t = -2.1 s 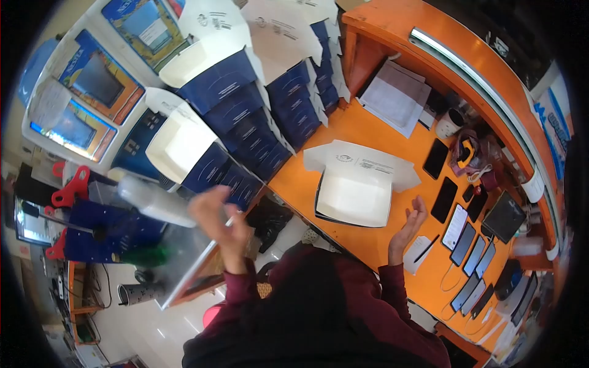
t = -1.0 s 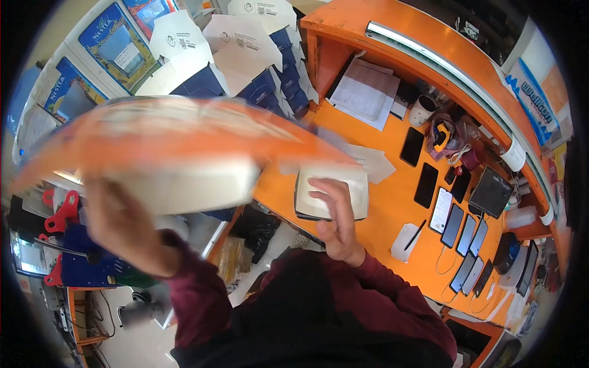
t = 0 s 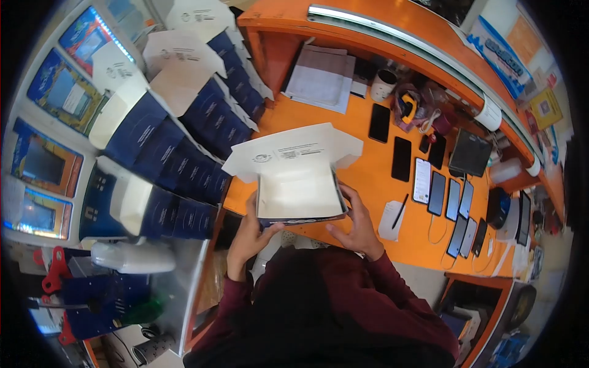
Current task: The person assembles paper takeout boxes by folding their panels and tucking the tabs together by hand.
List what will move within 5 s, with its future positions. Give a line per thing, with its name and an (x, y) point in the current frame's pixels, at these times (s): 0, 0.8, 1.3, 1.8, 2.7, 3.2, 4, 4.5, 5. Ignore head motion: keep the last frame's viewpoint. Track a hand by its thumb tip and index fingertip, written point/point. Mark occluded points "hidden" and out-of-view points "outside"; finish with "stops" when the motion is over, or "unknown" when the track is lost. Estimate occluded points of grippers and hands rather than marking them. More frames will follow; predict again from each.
stack of nested blue takeout boxes: hidden (300, 208) (335, 189) (335, 192) (315, 209) (316, 215) (319, 214) (318, 214) (336, 211)
blue and white takeout box: (296, 184) (295, 170) (293, 172) (294, 172) (314, 173) (342, 172) (343, 168) (340, 169) (332, 173)
left hand: (285, 224)/(261, 191) (318, 213)/(322, 197) (312, 212)/(324, 200) (316, 213)/(322, 204) (295, 205)/(283, 180) (312, 218)/(312, 212) (306, 190)/(303, 196) (303, 192)/(303, 198) (327, 185)/(322, 177)
right hand: (327, 223)/(340, 186) (330, 211)/(338, 195) (329, 212)/(333, 205) (328, 213)/(333, 208) (344, 213)/(354, 201) (329, 220)/(321, 211) (321, 204)/(311, 185) (319, 207)/(312, 189) (373, 166)/(380, 149)

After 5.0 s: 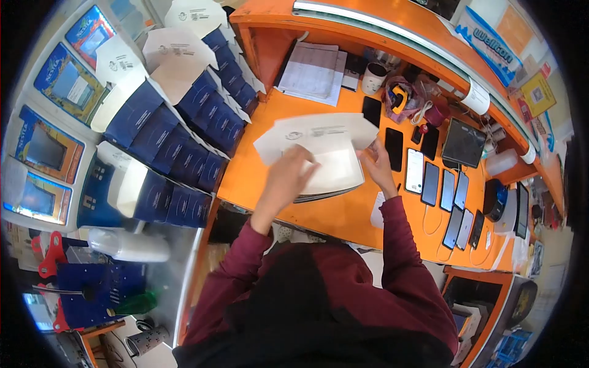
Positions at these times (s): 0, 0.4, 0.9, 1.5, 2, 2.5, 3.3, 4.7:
stack of nested blue takeout boxes: (324, 195) (307, 206) (325, 200) (293, 201) (295, 196) (323, 193) (317, 198) hidden
blue and white takeout box: (322, 161) (310, 172) (319, 166) (320, 166) (327, 164) (324, 162) (310, 168) hidden
blue and white takeout box: (124, 101) (124, 101) (124, 101) (124, 101) (124, 101) (124, 101) (124, 101) (310, 158)
left hand: (313, 167)/(308, 160) (332, 205)/(341, 176) (324, 180)/(319, 160) (311, 205)/(279, 164) (314, 199)/(288, 157) (296, 194)/(289, 188) (93, 147)/(101, 124) (295, 203)/(273, 170)
right hand: (360, 151)/(367, 135) (357, 166)/(357, 163) (365, 150)/(368, 147) (296, 193)/(297, 177) (300, 183)/(300, 174) (361, 167)/(358, 151) (346, 166)/(342, 152) (353, 180)/(355, 164)

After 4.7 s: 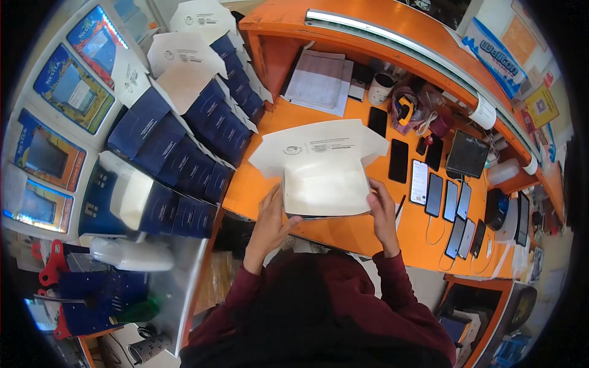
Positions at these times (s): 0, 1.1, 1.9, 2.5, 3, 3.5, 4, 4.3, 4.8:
stack of nested blue takeout boxes: hidden (306, 203) (344, 189) (348, 189) (350, 195) (330, 207) (316, 207) (318, 209) (322, 212)
blue and white takeout box: (324, 177) (318, 169) (318, 166) (326, 161) (331, 162) (343, 169) (337, 167) (339, 168) (340, 173)
left hand: (305, 218)/(282, 185) (320, 210)/(328, 200) (326, 216)/(331, 200) (330, 209)/(336, 193) (337, 213)/(338, 192) (310, 214)/(305, 194) (312, 212)/(313, 206) (306, 194)/(304, 196) (304, 184)/(305, 190)
right hand: (363, 196)/(365, 179) (337, 213)/(345, 197) (336, 213)/(341, 205) (336, 211)/(343, 206) (339, 214)/(346, 208) (364, 208)/(386, 192) (327, 215)/(321, 203) (328, 205)/(322, 187) (321, 203)/(311, 182)

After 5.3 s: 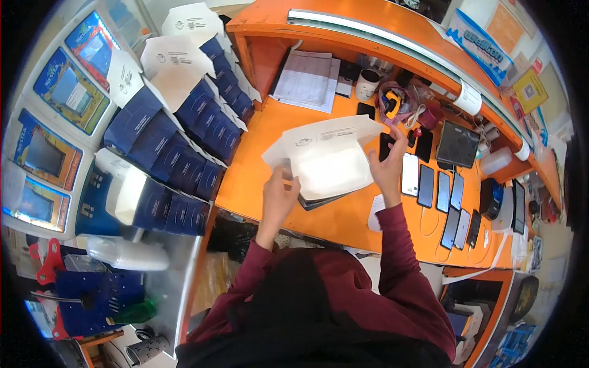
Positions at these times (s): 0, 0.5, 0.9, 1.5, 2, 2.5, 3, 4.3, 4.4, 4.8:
stack of nested blue takeout boxes: (324, 200) (316, 214) (316, 212) (317, 204) (326, 186) (334, 172) (340, 181) (354, 161) (349, 160) (335, 135)
blue and white takeout box: (329, 163) (314, 177) (318, 173) (321, 171) (327, 160) (362, 148) hidden hidden hidden hidden
blue and white takeout box: hidden hidden hidden hidden hidden hidden (327, 196) (281, 189) (263, 190) (233, 188)
left hand: (296, 177)/(288, 176) (328, 212)/(345, 182) (328, 208)/(348, 183) (295, 199)/(293, 182) (300, 220)/(272, 177) (316, 214)/(291, 172) (331, 218)/(312, 177) (292, 219)/(262, 191) (276, 221)/(241, 198) (240, 244)/(191, 220)
right hand: (369, 150)/(381, 132) (360, 179)/(360, 178) (363, 176)/(365, 176) (353, 186)/(359, 172) (362, 176)/(360, 159) (385, 170)/(378, 166) (339, 185)/(373, 159) (342, 172)/(378, 132) (342, 171)/(370, 130) (311, 167)/(312, 141)

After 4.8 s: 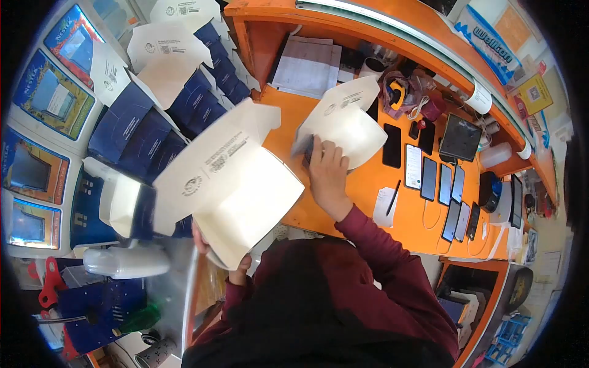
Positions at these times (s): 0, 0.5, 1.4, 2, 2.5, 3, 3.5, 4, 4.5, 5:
stack of nested blue takeout boxes: (345, 131) (345, 96) (316, 144) (276, 159) (295, 179) (313, 197) (292, 191) (332, 197) (313, 200) (311, 206)
blue and white takeout box: (237, 191) (317, 179) (377, 144) (327, 166) (322, 161) (318, 160) (321, 160) (333, 156) (339, 154) (339, 159)
left hand: (250, 252)/(194, 229) (278, 223)/(261, 187) (362, 197)/(336, 163) (300, 200)/(281, 172) (323, 197)/(329, 176) (335, 202)/(341, 193) (340, 205)/(338, 197) (301, 206)/(294, 183) (307, 203)/(310, 193) (305, 185)/(302, 187)
right hand: (319, 164)/(321, 137) (371, 172)/(368, 152) (431, 153)/(414, 133) (360, 197)/(369, 167) (349, 205)/(360, 186) (347, 208)/(357, 199) (346, 208)/(359, 202) (359, 202)/(374, 187) (327, 204)/(320, 195) (326, 208)/(318, 188)

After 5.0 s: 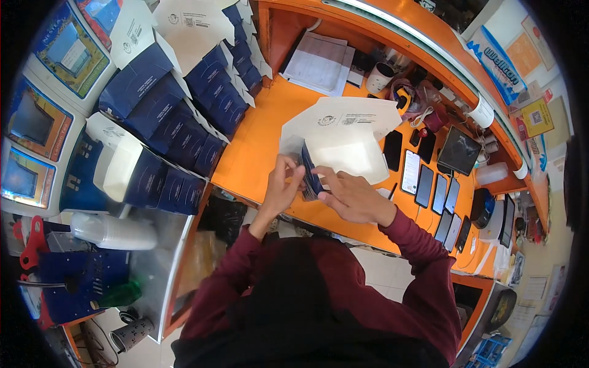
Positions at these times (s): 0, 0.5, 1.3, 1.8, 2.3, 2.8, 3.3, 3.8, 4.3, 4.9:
stack of nested blue takeout boxes: (311, 191) (320, 193) (335, 194) (322, 201) (313, 199) (322, 192) (295, 127) stops
blue and white takeout box: (343, 149) (344, 152) (339, 155) (326, 161) (320, 162) (330, 155) (336, 148) hidden hidden hidden
blue and white takeout box: (118, 164) (118, 164) (118, 164) (118, 164) (118, 164) (118, 164) (98, 164) (344, 155) (340, 155) (324, 156)
left hand: (308, 171)/(304, 173) (305, 165)/(301, 171) (306, 159)/(295, 158) (298, 152)/(294, 141) (331, 203)/(357, 172) (253, 140)/(254, 124) (131, 192)/(125, 196) (331, 204)/(298, 157) (315, 177)/(299, 141) (302, 188)/(285, 146)
right hand: (326, 194)/(321, 173) (319, 185)/(316, 162) (384, 143)/(399, 125) (370, 167)/(371, 161) (367, 169)/(368, 166) (373, 154)/(384, 141) (387, 174)/(396, 162) (389, 176)/(390, 161) (376, 193)/(382, 165) (349, 198)/(365, 166)

